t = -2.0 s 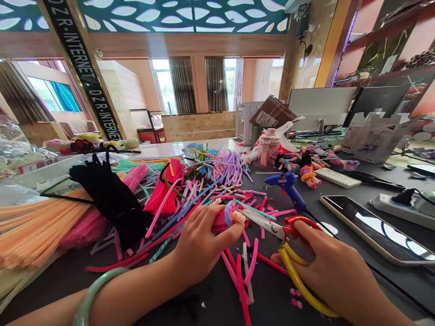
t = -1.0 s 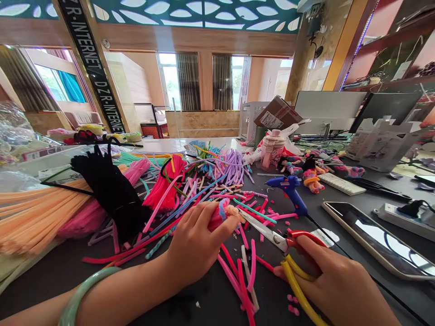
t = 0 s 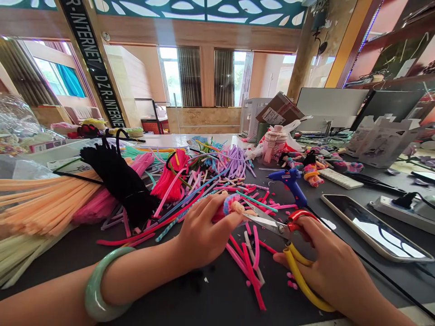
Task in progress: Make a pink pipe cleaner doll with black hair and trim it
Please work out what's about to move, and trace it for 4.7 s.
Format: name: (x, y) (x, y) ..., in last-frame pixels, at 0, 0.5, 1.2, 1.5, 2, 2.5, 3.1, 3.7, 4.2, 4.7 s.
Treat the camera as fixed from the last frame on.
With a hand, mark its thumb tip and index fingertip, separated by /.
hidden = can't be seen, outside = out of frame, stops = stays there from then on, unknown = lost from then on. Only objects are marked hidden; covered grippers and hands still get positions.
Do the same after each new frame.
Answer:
scissors with red and yellow handles: (286, 231) (282, 232) (280, 232) (281, 231) (285, 229) (283, 232) (285, 234) (282, 240) stops
left hand: (232, 217)/(242, 216) (229, 217)/(239, 215) (229, 215)/(239, 212) (230, 215)/(238, 212) (230, 217)/(239, 214) (230, 220)/(240, 216) (228, 220)/(236, 216) (230, 226)/(239, 222) (230, 225)/(238, 229) (227, 224)/(237, 225)
right hand: (279, 244)/(291, 237) (272, 246)/(283, 235) (265, 249)/(288, 246) (267, 251)/(288, 245) (271, 247)/(283, 230) (271, 246)/(287, 241) (270, 250)/(287, 233) (269, 267)/(282, 245) (266, 264)/(284, 253) (264, 267)/(290, 260)

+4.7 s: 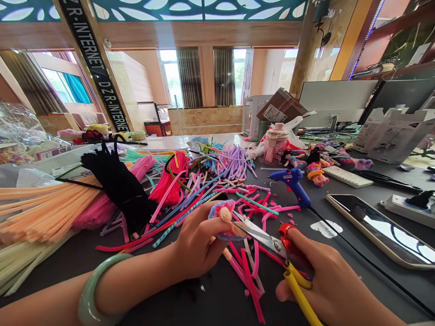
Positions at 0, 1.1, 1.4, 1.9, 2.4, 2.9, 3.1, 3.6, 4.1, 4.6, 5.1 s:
pink pipe cleaner doll: (224, 216) (225, 216) (222, 214) (221, 206) (219, 204) (219, 204) (219, 204) (222, 208) stops
scissors with red and yellow handles: (282, 250) (286, 245) (285, 241) (281, 239) (278, 239) (279, 237) (278, 239) stops
left hand: (223, 231)/(231, 233) (224, 227)/(223, 220) (218, 221)/(221, 215) (213, 212)/(222, 209) (213, 210)/(223, 208) (214, 209)/(224, 208) (216, 210)/(226, 208) (215, 211)/(227, 212) (219, 214)/(228, 215) (222, 214)/(227, 216) (223, 212)/(225, 212)
right hand: (262, 276)/(291, 269) (268, 265)/(290, 250) (269, 263)/(293, 244) (283, 248)/(293, 243) (278, 249)/(292, 253) (274, 249)/(290, 247) (270, 252)/(286, 240) (268, 252)/(284, 243) (266, 256)/(281, 240) (263, 262)/(282, 247) (261, 262)/(282, 246)

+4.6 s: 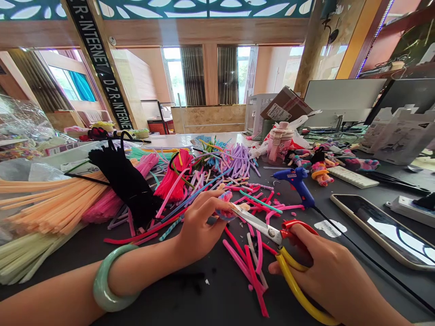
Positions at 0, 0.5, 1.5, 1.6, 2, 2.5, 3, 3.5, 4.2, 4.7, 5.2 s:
pink pipe cleaner doll: (226, 205) (225, 206) (228, 203) (227, 202) (228, 204) (229, 209) (232, 212) (231, 212) (231, 210) (236, 219) (238, 227)
scissors with red and yellow handles: (279, 237) (279, 238) (285, 229) (285, 228) (288, 230) (289, 231) (290, 234) (289, 234) (290, 232) (298, 231) (298, 225)
left hand: (226, 211)/(232, 213) (227, 209)/(230, 209) (224, 206)/(230, 199) (224, 206)/(228, 197) (227, 208)/(228, 212) (231, 215)/(230, 218) (233, 219)/(235, 222) (237, 218)/(235, 222) (237, 217)/(233, 220) (241, 229)/(237, 230) (240, 234)/(244, 237)
right hand: (267, 259)/(285, 245) (265, 258)/(285, 243) (279, 241)/(296, 243) (280, 241)/(296, 241) (285, 241)/(297, 233) (290, 242)/(299, 229) (293, 240)/(300, 232) (291, 241)/(300, 234) (290, 243)/(301, 230) (300, 238)/(307, 237) (290, 237)/(305, 225)

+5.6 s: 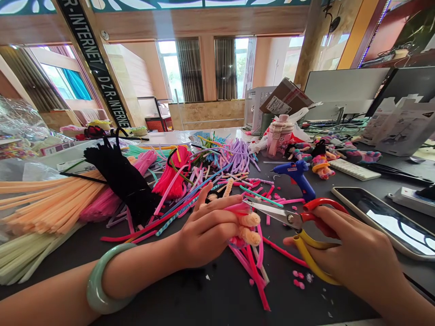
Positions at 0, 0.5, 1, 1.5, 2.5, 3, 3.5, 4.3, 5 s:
scissors with red and yellow handles: (297, 220) (296, 220) (296, 221) (297, 222) (294, 228) (294, 228) (296, 222) (297, 222) (301, 221)
left hand: (238, 229)/(248, 232) (238, 227)/(245, 232) (236, 226)/(247, 233) (239, 227)/(249, 232) (234, 224)/(243, 234) (234, 226)/(245, 233) (233, 222)/(249, 234) (236, 227)/(247, 238) (232, 221)/(244, 236)
right hand: (290, 232)/(305, 221) (288, 234)/(305, 223) (291, 232)/(304, 224) (290, 232)/(302, 226) (285, 250)/(296, 247) (288, 250)/(295, 244) (294, 229)/(303, 224) (297, 228)/(303, 222) (294, 232)/(304, 224)

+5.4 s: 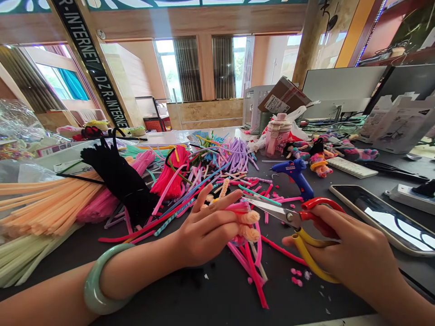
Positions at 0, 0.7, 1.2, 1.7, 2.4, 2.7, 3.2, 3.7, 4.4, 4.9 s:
right hand: (296, 226)/(304, 220) (296, 227)/(305, 221) (292, 228)/(301, 222) (290, 227)/(303, 230) (289, 230)/(305, 236) (297, 226)/(304, 221) (296, 226)/(307, 221) (293, 226)/(302, 222) (294, 224)/(304, 220) (294, 227)/(300, 219)

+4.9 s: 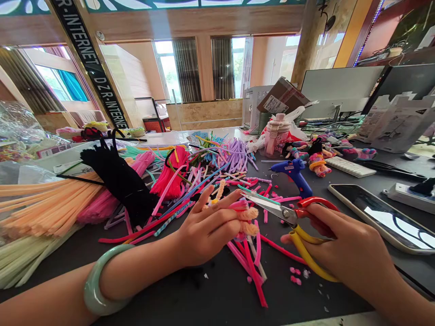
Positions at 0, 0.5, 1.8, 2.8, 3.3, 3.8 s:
pink pipe cleaner doll: (238, 217) (239, 218) (234, 208) (236, 219) (240, 224) (231, 205)
scissors with red and yellow handles: (293, 216) (294, 215) (293, 213) (289, 220) (288, 228) (294, 218)
left hand: (234, 225)/(246, 229) (236, 226)/(244, 232) (225, 213)/(236, 219) (234, 224)/(245, 231) (240, 233)/(244, 233) (239, 215)/(228, 198)
right hand: (292, 226)/(298, 219) (293, 224)/(303, 223) (288, 222)/(302, 219) (282, 240)/(288, 230) (278, 250)/(289, 243) (280, 233)/(291, 224)

